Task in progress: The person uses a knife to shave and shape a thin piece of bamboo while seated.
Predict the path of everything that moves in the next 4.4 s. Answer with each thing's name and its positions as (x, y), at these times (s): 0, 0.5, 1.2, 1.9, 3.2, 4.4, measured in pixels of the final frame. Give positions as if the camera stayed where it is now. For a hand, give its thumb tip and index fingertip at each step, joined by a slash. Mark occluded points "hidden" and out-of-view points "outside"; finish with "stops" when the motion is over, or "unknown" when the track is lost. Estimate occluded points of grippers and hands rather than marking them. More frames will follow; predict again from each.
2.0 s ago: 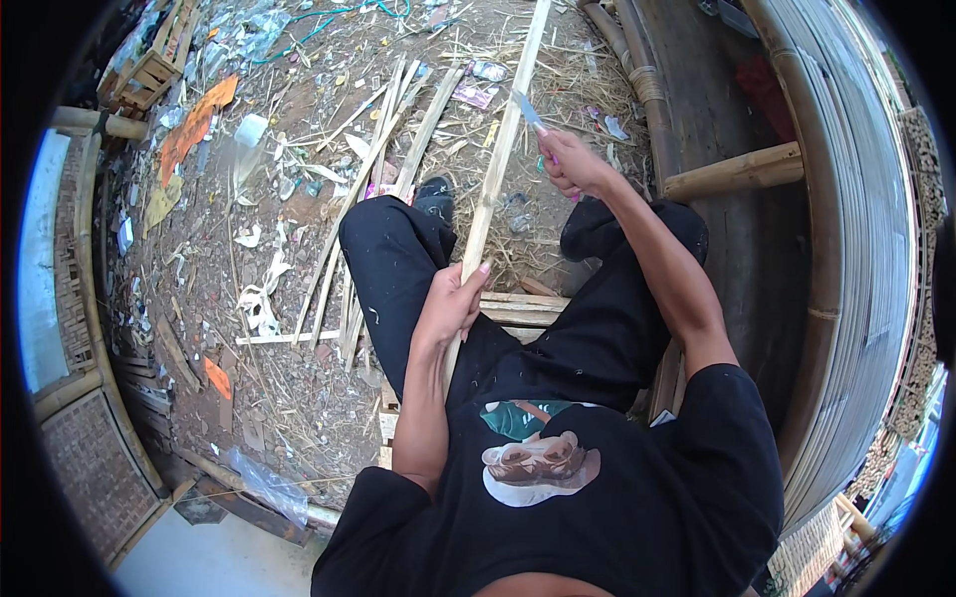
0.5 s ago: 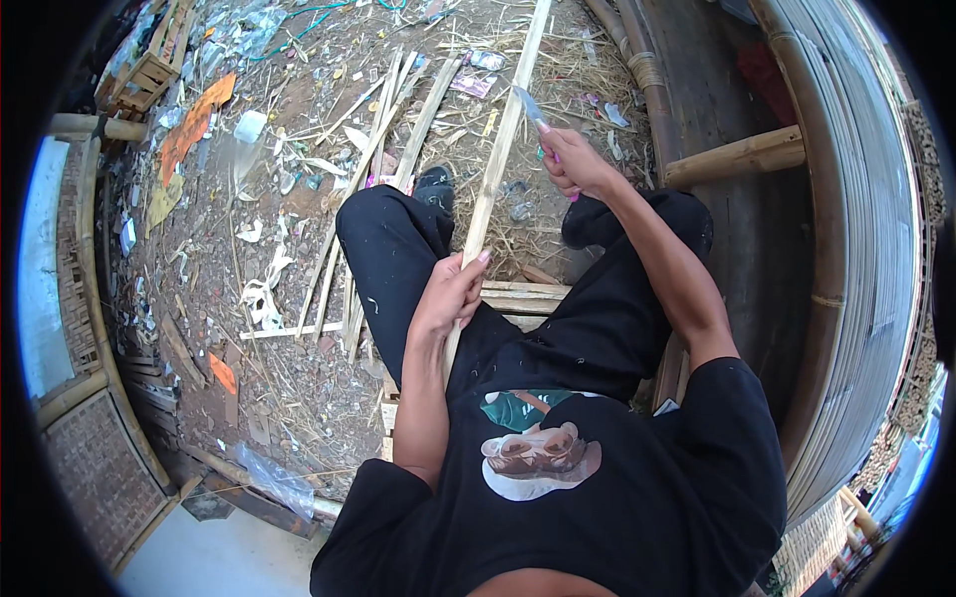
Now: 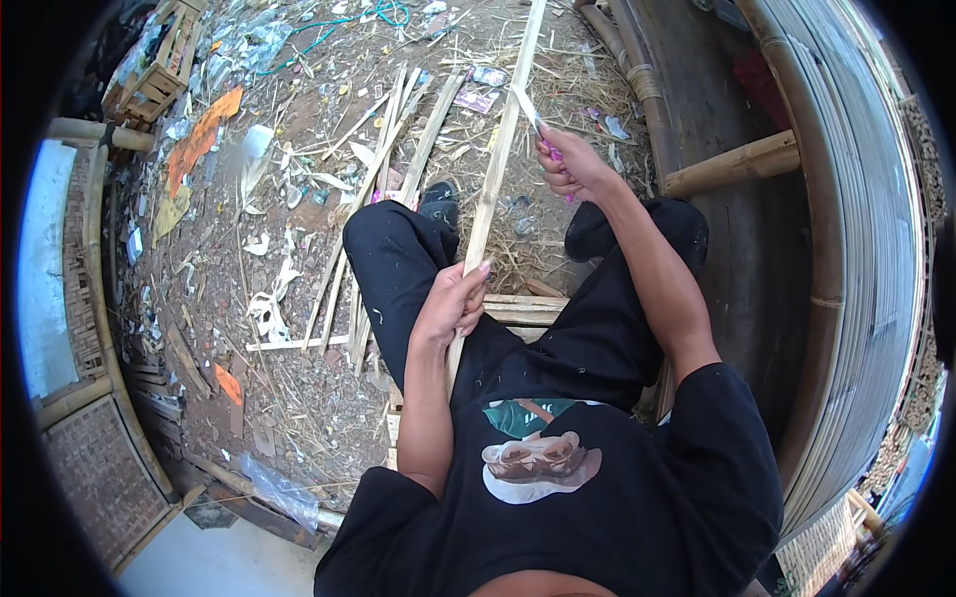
knife with pink handle: (541, 130) (542, 110) (487, 197) (547, 102) (535, 142) (537, 127)
right hand: (546, 120)/(549, 146) (541, 106)/(545, 135) (485, 185)/(506, 211) (546, 95)/(552, 108) (532, 139)/(541, 161) (529, 122)/(537, 143)

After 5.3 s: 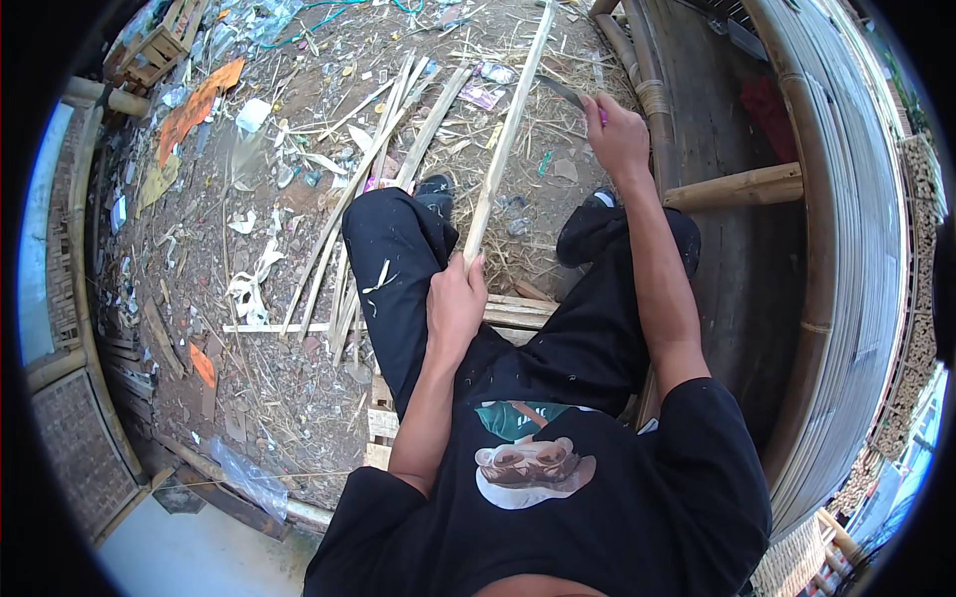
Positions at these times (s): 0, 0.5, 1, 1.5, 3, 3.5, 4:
knife with pink handle: (583, 103) (554, 115) (544, 119) (522, 157) (539, 162) (499, 211) (541, 145)
right hand: (584, 95)/(595, 110) (552, 106)/(553, 123) (541, 113)/(545, 133) (522, 148)/(533, 173) (535, 155)/(546, 180) (503, 202)/(522, 226) (542, 138)/(546, 149)

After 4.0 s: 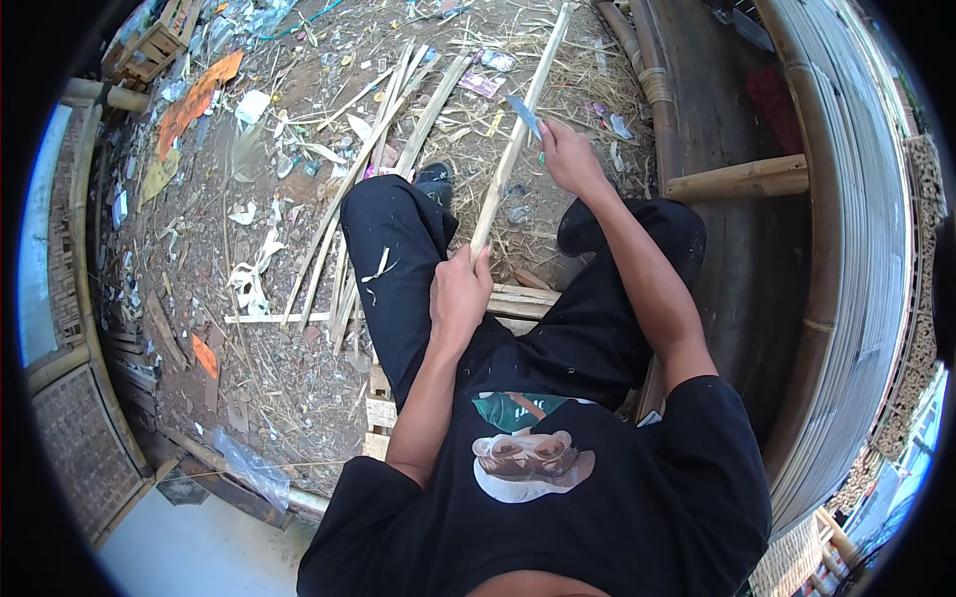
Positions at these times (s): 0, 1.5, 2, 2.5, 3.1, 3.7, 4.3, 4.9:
knife with pink handle: (541, 131) (541, 117) (523, 136) (533, 151) (552, 114) (541, 119) (543, 121) (554, 102)
right hand: (542, 125)/(546, 135) (541, 112)/(538, 105) (524, 130)/(521, 123) (527, 159)/(525, 154) (548, 110)/(549, 105) (537, 117)/(536, 112) (545, 121)/(543, 116) (554, 96)/(553, 109)

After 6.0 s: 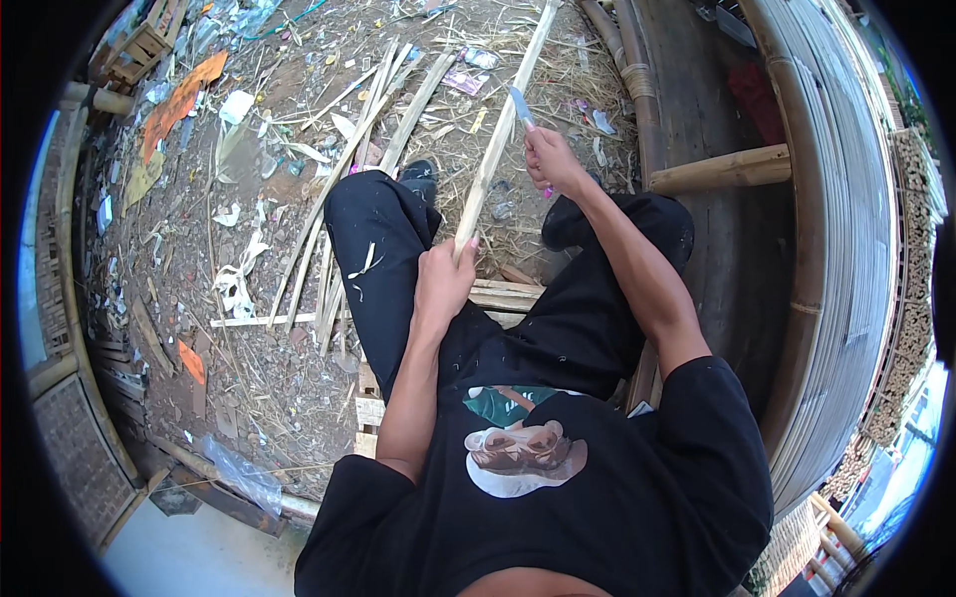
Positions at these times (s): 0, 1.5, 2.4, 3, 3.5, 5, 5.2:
long pale bamboo strip: (488, 164) (487, 168) (479, 165) (490, 161) (485, 159) (470, 169) (486, 162)
knife with pink handle: (530, 128) (516, 129) (523, 115) (537, 108) (523, 121) (495, 170) (546, 118)
right hand: (527, 120)/(530, 144) (516, 125)/(524, 147) (521, 112)/(529, 130) (534, 107)/(537, 128) (520, 127)/(525, 146) (502, 171)/(515, 193) (550, 112)/(549, 140)

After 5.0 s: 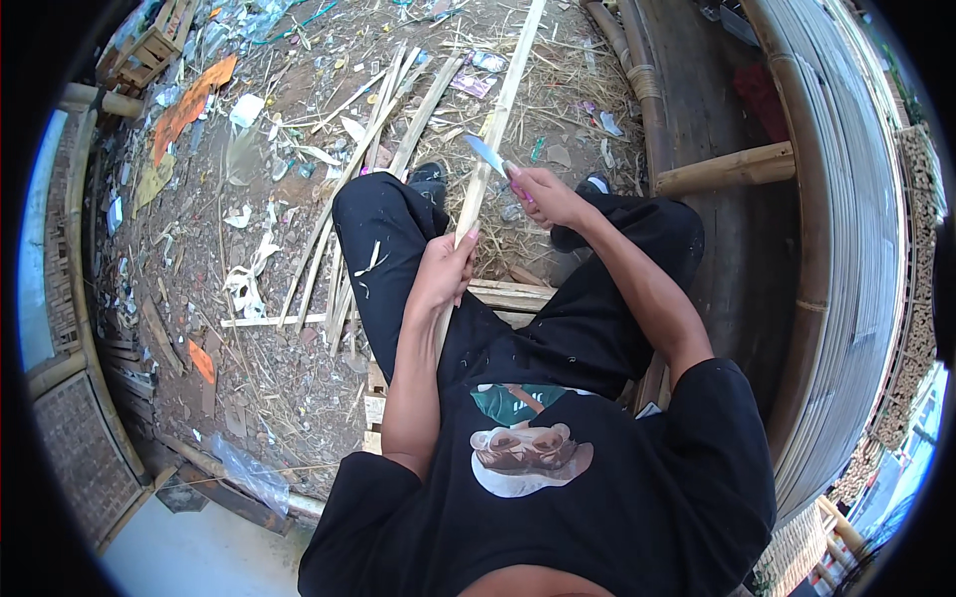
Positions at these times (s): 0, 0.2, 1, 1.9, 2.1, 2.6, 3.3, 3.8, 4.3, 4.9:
long pale bamboo strip: (481, 170) (498, 163) stops
knife with pink handle: (506, 172) (556, 120) (515, 156) (532, 124) (547, 110) (548, 108) (513, 148) (545, 103) (530, 117) (528, 158)
left hand: (476, 223)/(470, 254) (485, 230)/(478, 260) (487, 229)/(479, 258) (490, 232)/(482, 258) (490, 232)/(483, 260) (490, 236)/(485, 266) (485, 235)/(479, 259) (490, 242)/(483, 254) stops
right hand: (513, 172)/(526, 195) (559, 114)/(559, 142) (518, 147)/(526, 174) (532, 125)/(535, 146) (541, 115)/(548, 136) (545, 109)/(547, 133) (517, 143)/(523, 154) (545, 99)/(547, 109) (526, 120)/(529, 130) (521, 162)/(535, 164)

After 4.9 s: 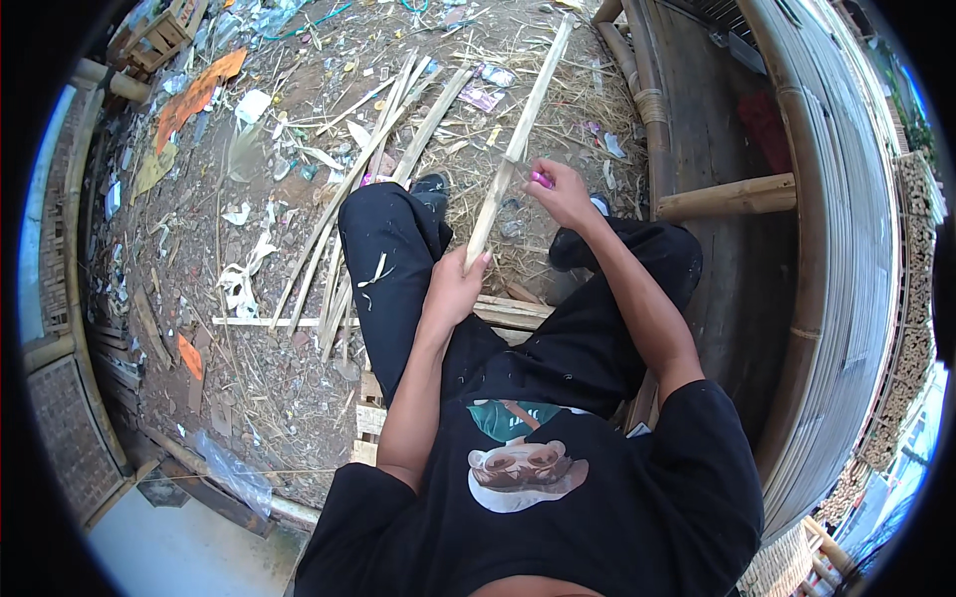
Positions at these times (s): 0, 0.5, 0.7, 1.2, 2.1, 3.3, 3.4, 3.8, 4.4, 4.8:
knife with pink handle: (530, 173) (513, 200) (515, 192) (510, 191) (523, 169) (517, 165) (532, 157) (519, 157) (554, 135) (546, 128)
right hand: (524, 177)/(537, 179) (520, 207)/(525, 208) (522, 202)/(526, 200) (519, 195)/(521, 193) (526, 184)/(529, 184) (517, 177)/(523, 175) (538, 171)/(543, 171) (522, 174)/(528, 171) (549, 151)/(554, 153) (523, 115)/(522, 141)

